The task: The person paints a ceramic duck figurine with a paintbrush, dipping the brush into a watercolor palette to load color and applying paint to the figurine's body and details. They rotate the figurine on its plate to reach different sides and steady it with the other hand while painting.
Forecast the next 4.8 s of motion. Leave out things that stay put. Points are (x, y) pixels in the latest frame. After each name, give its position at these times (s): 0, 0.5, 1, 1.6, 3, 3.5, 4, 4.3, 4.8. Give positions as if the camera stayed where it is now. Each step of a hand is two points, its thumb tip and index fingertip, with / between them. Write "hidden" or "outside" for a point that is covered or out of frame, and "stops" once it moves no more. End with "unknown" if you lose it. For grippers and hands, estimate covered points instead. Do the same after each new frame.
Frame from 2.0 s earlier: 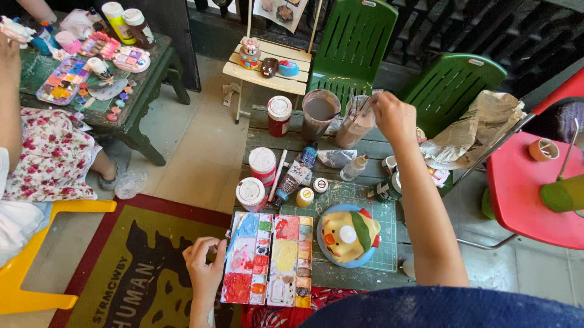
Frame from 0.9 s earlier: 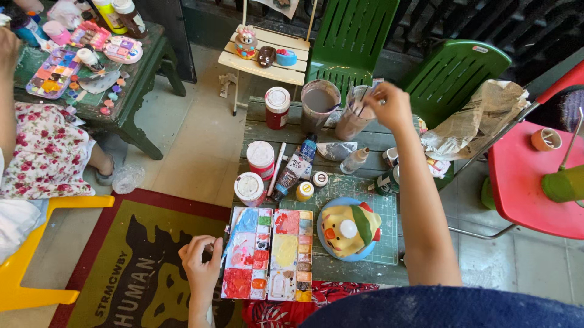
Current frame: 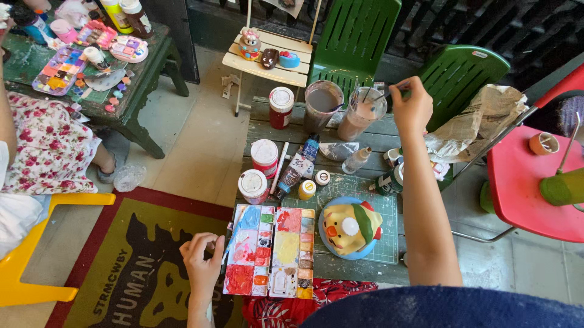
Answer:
thin blue paintbrush: (383, 96) (377, 106) (393, 104) (390, 103) (396, 105) (392, 115) (391, 121) (413, 134) hidden
left hand: (222, 237)/(216, 241) (230, 242)/(223, 245) (235, 244)/(227, 247) (237, 246)/(230, 250) (238, 247)/(231, 251) (240, 248)/(234, 251) (244, 256)/(238, 261) (265, 273)/(259, 279) outside
right hand: (389, 87)/(398, 89) (377, 106)/(385, 109) (393, 104)/(398, 101) (394, 101)/(397, 98) (401, 100)/(402, 98) (389, 111)/(392, 108) (396, 117)/(399, 111) (429, 162)/(446, 142) outside

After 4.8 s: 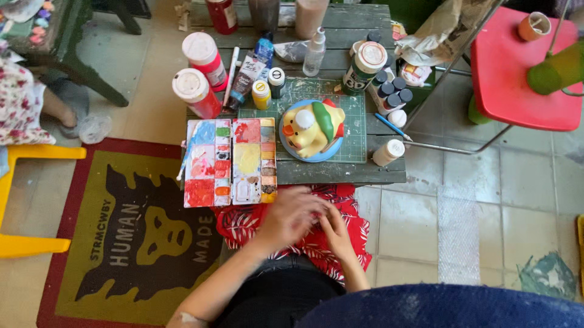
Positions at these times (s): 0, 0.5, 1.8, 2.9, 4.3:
thin blue paintbrush: hidden hidden hidden outside (394, 73)
left hand: (312, 217)/(314, 208) (322, 233)/(327, 225) (243, 192)/(240, 199) (182, 99)/(180, 87) (184, 143)/(183, 131)
right hand: (320, 213)/(318, 196) (343, 214)/(330, 192) (326, 205)/(323, 198) outside (429, 96)/(423, 92)

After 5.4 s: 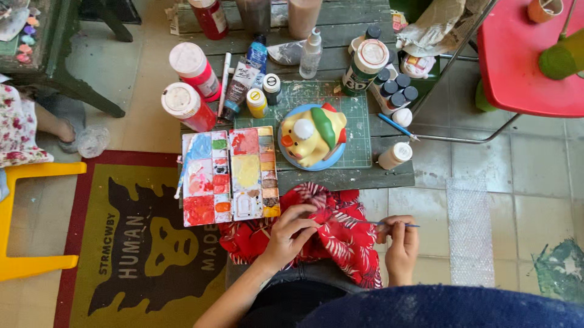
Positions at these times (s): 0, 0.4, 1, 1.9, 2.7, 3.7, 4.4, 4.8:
thin blue paintbrush: (387, 224) (364, 228) (437, 200) (217, 119) (209, 135) (379, 184) (372, 175) (371, 175)
red leaf-patterned cloth: (315, 232) (316, 234) (311, 235) (301, 239) stops
left hand: (317, 229)/(316, 223) (332, 240)/(333, 226) (273, 254)/(273, 232) (181, 216)/(175, 211) (175, 221)/(169, 217) (314, 203)/(295, 175) (310, 186)/(294, 167) (306, 179)/(293, 165)
right hand: (399, 222)/(390, 223) (375, 224)/(369, 224) (435, 196)/(431, 194) (205, 122)/(203, 120) (196, 134)/(194, 131) (361, 167)/(361, 164) (361, 160)/(358, 156) (359, 158)/(356, 155)

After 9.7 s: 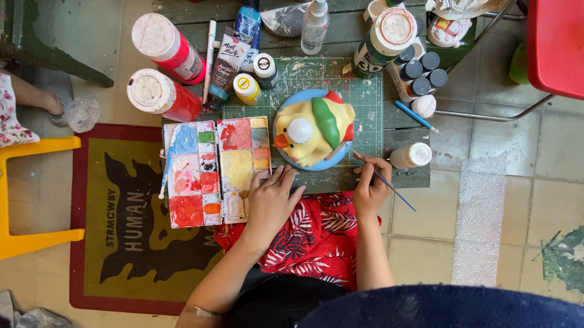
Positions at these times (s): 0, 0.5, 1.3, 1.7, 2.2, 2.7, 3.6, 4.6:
thin blue paintbrush: (384, 180) (383, 184) (383, 178) (379, 184) (382, 183) (308, 180) (196, 129) (375, 189)
left hand: (302, 186)/(291, 172) (302, 188)/(290, 172) (302, 186)/(290, 171) (301, 186)/(290, 170) (301, 185)/(290, 170) (193, 197)/(185, 191) (137, 216)/(132, 212) (297, 199)/(284, 175)
right hand: (369, 164)/(368, 160) (365, 167)/(364, 165) (368, 160)/(367, 156) (363, 167)/(360, 164) (365, 168)/(361, 166) (277, 171)/(281, 168) (176, 130)/(179, 127) (360, 182)/(360, 179)

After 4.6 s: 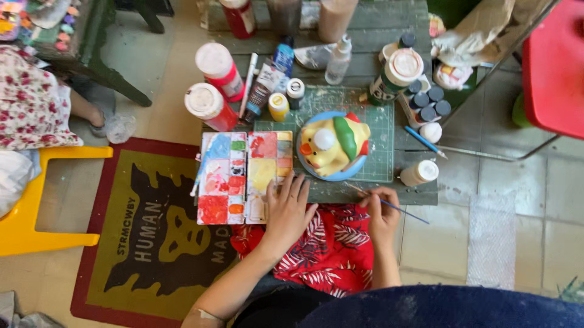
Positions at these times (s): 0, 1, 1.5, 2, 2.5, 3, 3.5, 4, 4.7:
thin blue paintbrush: (388, 202) (391, 198) (390, 195) (394, 194) (394, 199) (396, 195) (393, 191) (392, 191) (385, 200)
right hand: (373, 196)/(374, 192) (374, 187)/(375, 183) (372, 184)/(372, 181) (380, 182)/(380, 179) (376, 186)/(375, 184) (385, 181)/(385, 177) (385, 179)/(382, 171) (383, 180)/(381, 173) (375, 192)/(368, 189)

